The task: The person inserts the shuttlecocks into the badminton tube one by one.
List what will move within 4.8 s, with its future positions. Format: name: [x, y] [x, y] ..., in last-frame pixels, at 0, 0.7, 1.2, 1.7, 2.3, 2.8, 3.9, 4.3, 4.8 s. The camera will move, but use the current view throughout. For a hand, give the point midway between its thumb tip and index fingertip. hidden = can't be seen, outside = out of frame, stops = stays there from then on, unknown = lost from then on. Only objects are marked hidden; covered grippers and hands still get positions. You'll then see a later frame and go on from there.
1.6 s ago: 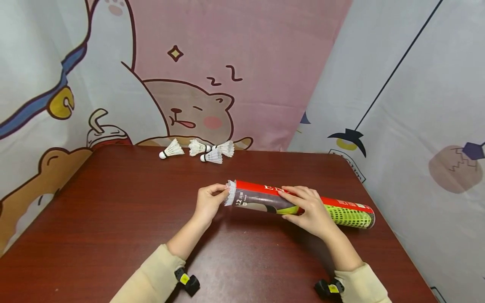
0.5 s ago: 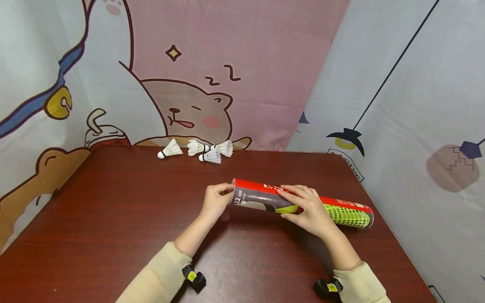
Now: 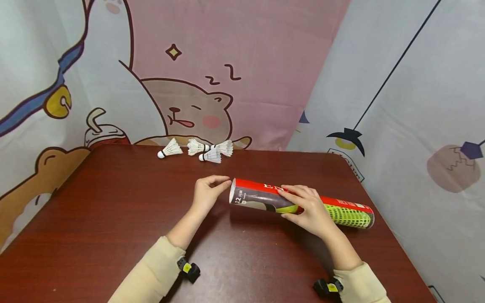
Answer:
bluish white shuttlecock: [211, 156] [211, 156] [211, 156] [213, 154] [213, 153] [214, 156] [206, 166] [206, 168] [209, 173]
left hand: [235, 181] [217, 160] [217, 154] [219, 151] [219, 153] [219, 155] [204, 160] [204, 162] [208, 166]

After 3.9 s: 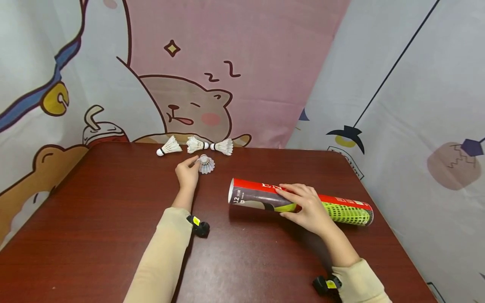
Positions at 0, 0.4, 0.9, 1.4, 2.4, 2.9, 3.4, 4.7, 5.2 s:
bluish white shuttlecock: [205, 164] [205, 166] [208, 170] [217, 177] [223, 196] [225, 194] [226, 194] hidden hidden
left hand: [203, 158] [203, 160] [207, 164] [214, 172] [222, 189] [228, 191] [232, 192] [237, 187] [216, 171]

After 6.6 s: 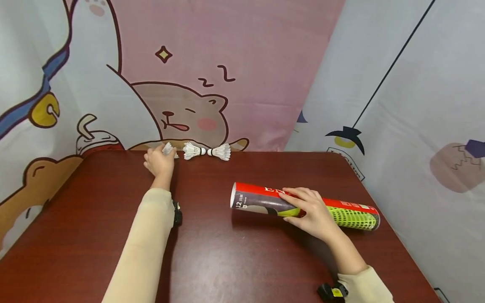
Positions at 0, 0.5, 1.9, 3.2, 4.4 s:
white shuttlecock: [168, 150] [169, 149] [174, 155] [193, 178] [219, 204]
left hand: [173, 146] [175, 146] [168, 149] [188, 172] [221, 202]

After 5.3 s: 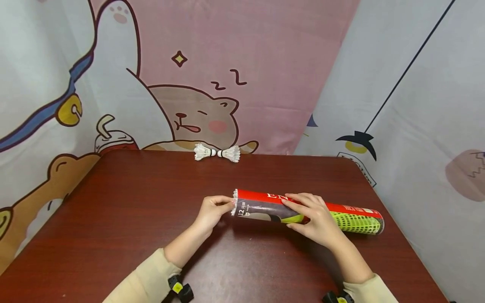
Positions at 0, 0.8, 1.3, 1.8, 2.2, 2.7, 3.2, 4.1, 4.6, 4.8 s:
white shuttlecock: [205, 151] [205, 151] [205, 151] [205, 151] [205, 151] [205, 152] [206, 151] [203, 157] [209, 157] [210, 160]
left hand: [240, 205] [242, 202] [225, 184] [208, 166] [201, 158] [202, 154] [204, 152] [201, 158] [205, 158] [206, 162]

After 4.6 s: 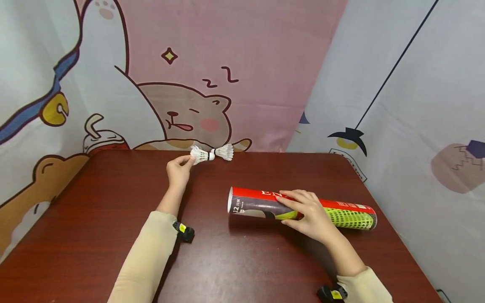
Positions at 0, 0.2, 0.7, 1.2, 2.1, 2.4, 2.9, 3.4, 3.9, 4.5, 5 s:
white shuttlecock: [202, 156] [203, 159] [204, 172] [209, 185] [225, 196] [228, 198] [231, 198] hidden hidden hidden hidden
left hand: [198, 157] [199, 161] [199, 174] [203, 188] [226, 202] [233, 205] [237, 203] [242, 204] [238, 202] [233, 191] [226, 175]

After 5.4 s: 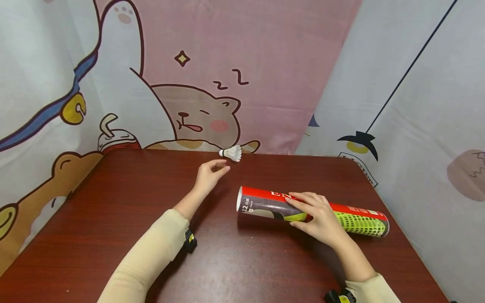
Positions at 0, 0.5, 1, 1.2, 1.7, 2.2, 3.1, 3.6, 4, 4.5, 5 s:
white shuttlecock: [232, 153] [233, 153] [234, 153] [233, 152] [234, 152] [234, 152] [233, 157] [229, 159] [225, 161] [223, 164] [220, 173]
left hand: [233, 165] [235, 157] [237, 153] [238, 152] [240, 151] [241, 150] [235, 153] [226, 155] [222, 157] [219, 162] [214, 170]

